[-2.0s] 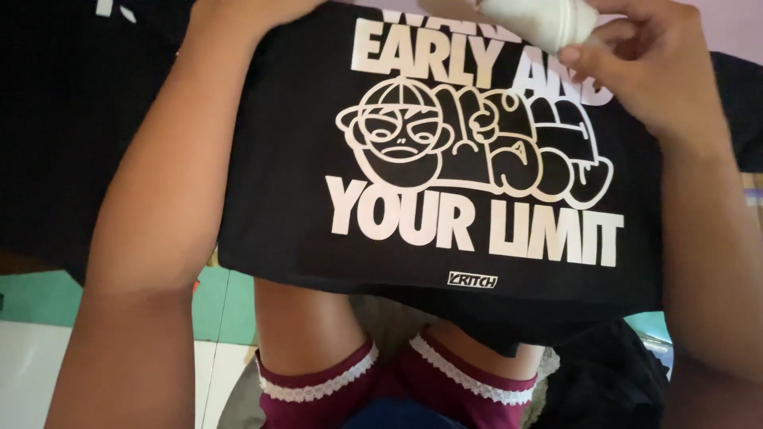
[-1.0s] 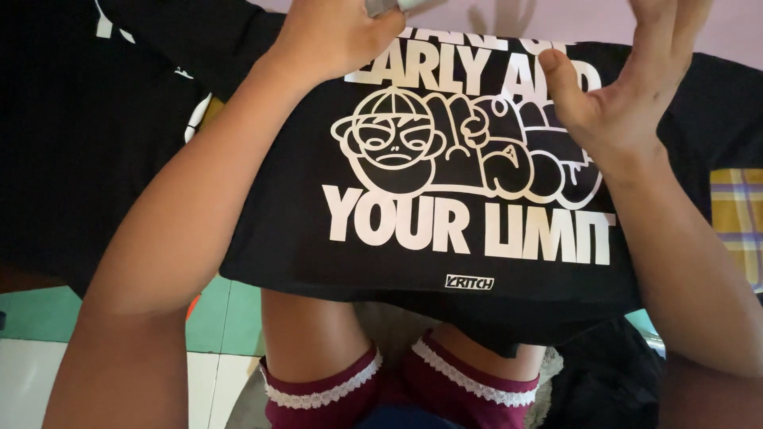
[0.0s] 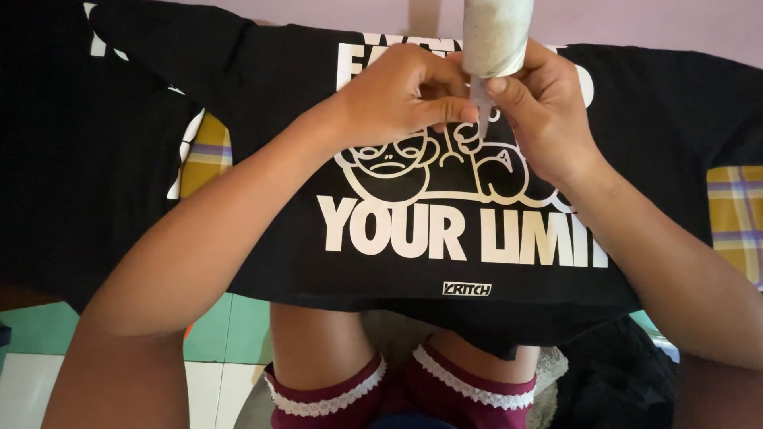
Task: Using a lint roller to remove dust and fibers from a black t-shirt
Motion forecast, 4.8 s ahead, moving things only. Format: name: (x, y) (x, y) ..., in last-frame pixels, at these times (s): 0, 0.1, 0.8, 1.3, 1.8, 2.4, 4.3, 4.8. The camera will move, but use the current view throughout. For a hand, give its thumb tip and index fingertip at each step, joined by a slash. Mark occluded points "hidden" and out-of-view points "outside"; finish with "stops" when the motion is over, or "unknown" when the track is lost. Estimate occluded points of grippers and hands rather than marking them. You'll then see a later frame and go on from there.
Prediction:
white lint roller on a syringe handle: (496, 32) (499, 30) (474, 35) (476, 40) (472, 38) (472, 37) (510, 19) (540, 12)
left hand: (482, 121)/(467, 123) (472, 110)/(446, 102) (431, 16)/(416, 1) (429, 21)/outside (423, 17)/outside (423, 29)/(418, 7) unknown
right hand: (487, 80)/(471, 50) (491, 74)/(473, 45) (482, 90)/(502, 19) (533, 51)/(495, 94) (541, 47)/(496, 90) (513, 65)/(502, 64) (537, 42)/(513, 75) (553, 33)/(522, 46)

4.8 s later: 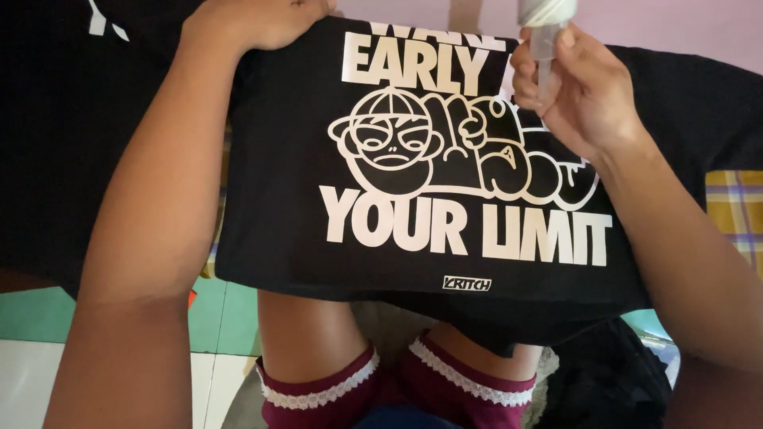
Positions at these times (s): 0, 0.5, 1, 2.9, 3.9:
white lint roller on a syringe handle: (547, 10) (548, 17) (442, 119) hidden hidden
right hand: (559, 31)/(527, 44) (543, 36)/(535, 37) (508, 106)/(485, 116) (625, 6)/(585, 35) (606, 12)/(574, 47)

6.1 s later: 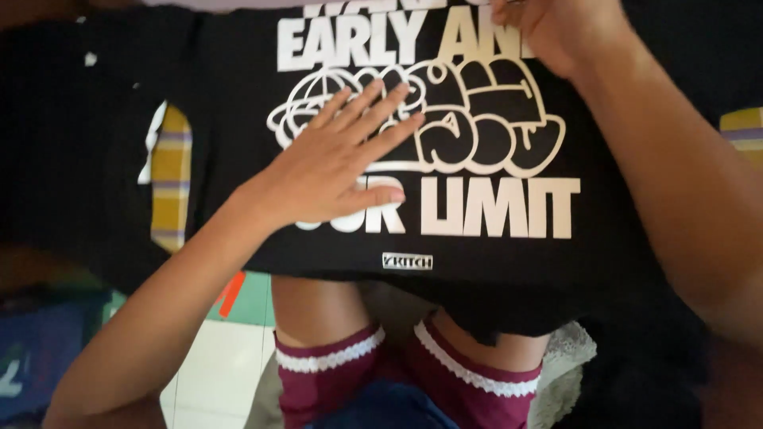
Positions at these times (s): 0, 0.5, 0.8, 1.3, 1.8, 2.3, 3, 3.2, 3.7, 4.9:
left hand: (405, 195)/(423, 116) (369, 168)/(326, 75) (593, 212)/(562, 103) (504, 224)/(499, 140) (297, 175)/(241, 107) (491, 76)/outside (355, 152)/(357, 80) (298, 184)/(291, 115) (128, 184)/(98, 149) (109, 156)/(109, 139)

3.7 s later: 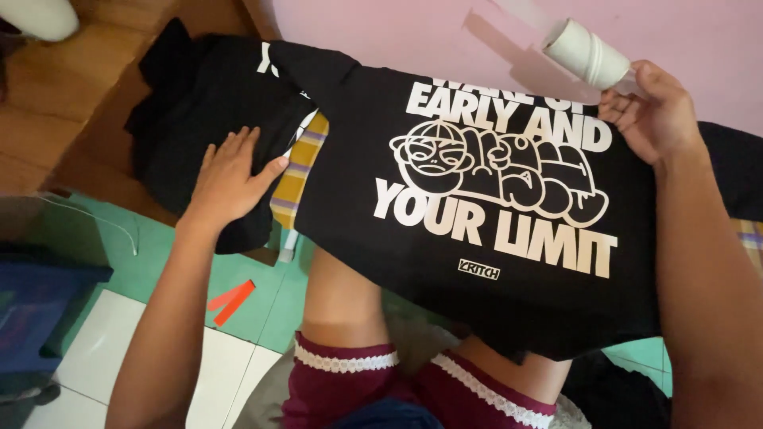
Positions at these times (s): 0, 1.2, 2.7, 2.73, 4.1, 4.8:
white lint roller on a syringe handle: (587, 55) (597, 46) (526, 96) (529, 85) (511, 81) (449, 201)
left hand: (282, 156)/(256, 128) (273, 133)/(270, 123) (427, 147)/(416, 102) (428, 152)/(418, 99) (459, 177)/(469, 124) (433, 136)/(421, 86)
right hand: (639, 66)/(619, 75) (644, 57)/(622, 69) (576, 95)/(562, 100) (578, 88)/(566, 96) (560, 91)/(551, 96) (502, 202)/(488, 194)

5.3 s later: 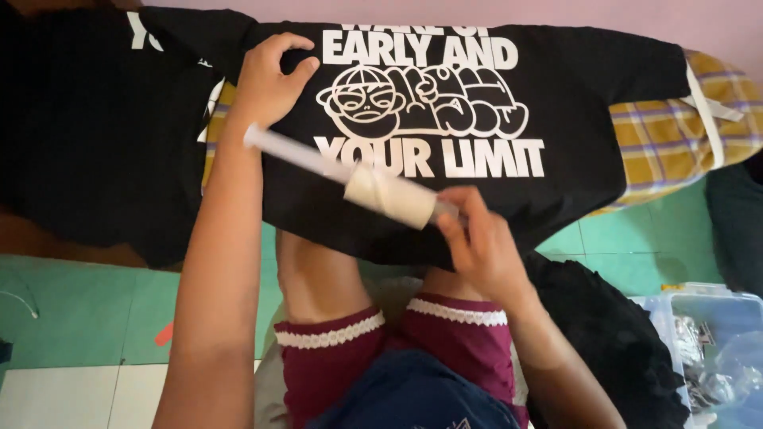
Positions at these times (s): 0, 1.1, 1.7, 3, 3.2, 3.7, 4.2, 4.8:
white lint roller on a syringe handle: (390, 197) (417, 77) (404, 90) (352, 148) (374, 40) (359, 125) (375, 43) (307, 98)
left hand: (314, 61)/(314, 48) (285, 84)/(302, 62) (241, 60)/(268, 34) outside/(207, 4) outside/(220, 10) outside/(220, 13) (179, 24)/(177, 14) (241, 135)/(232, 119)
right hand: (446, 216)/(443, 202) (462, 75)/(451, 69) (449, 78)/(437, 80) (407, 121)/(390, 126) (418, 43)/(406, 39) (402, 94)/(384, 97) (420, 38)/(406, 31) (357, 64)/(339, 68)

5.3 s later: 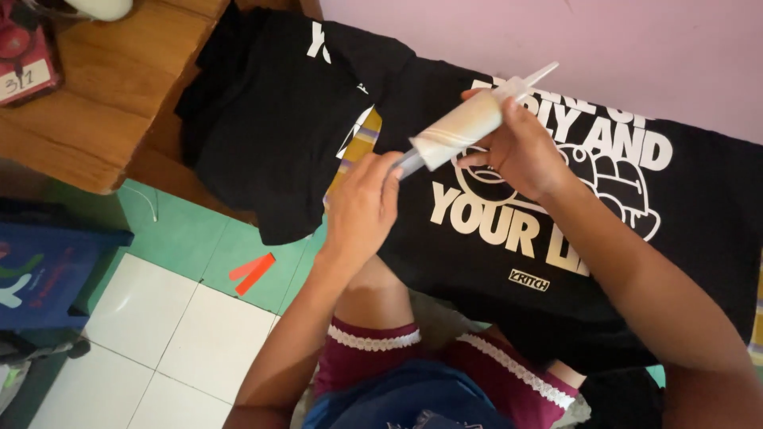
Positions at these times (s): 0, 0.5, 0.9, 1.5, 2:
white lint roller on a syringe handle: (457, 130) (489, 123) (494, 121) (390, 16) outside
folded black t-shirt with white print: (265, 125) (265, 125) (265, 125) (250, 116) (235, 266)
left hand: (399, 174)/(402, 158) (353, 134)/(326, 106) (352, 129)/(328, 106) (314, 122)/(304, 131) (136, 299)/(151, 276)
right hand: (513, 98)/(464, 96) (548, 85)/(496, 98) (542, 75)/(494, 89) outside outside

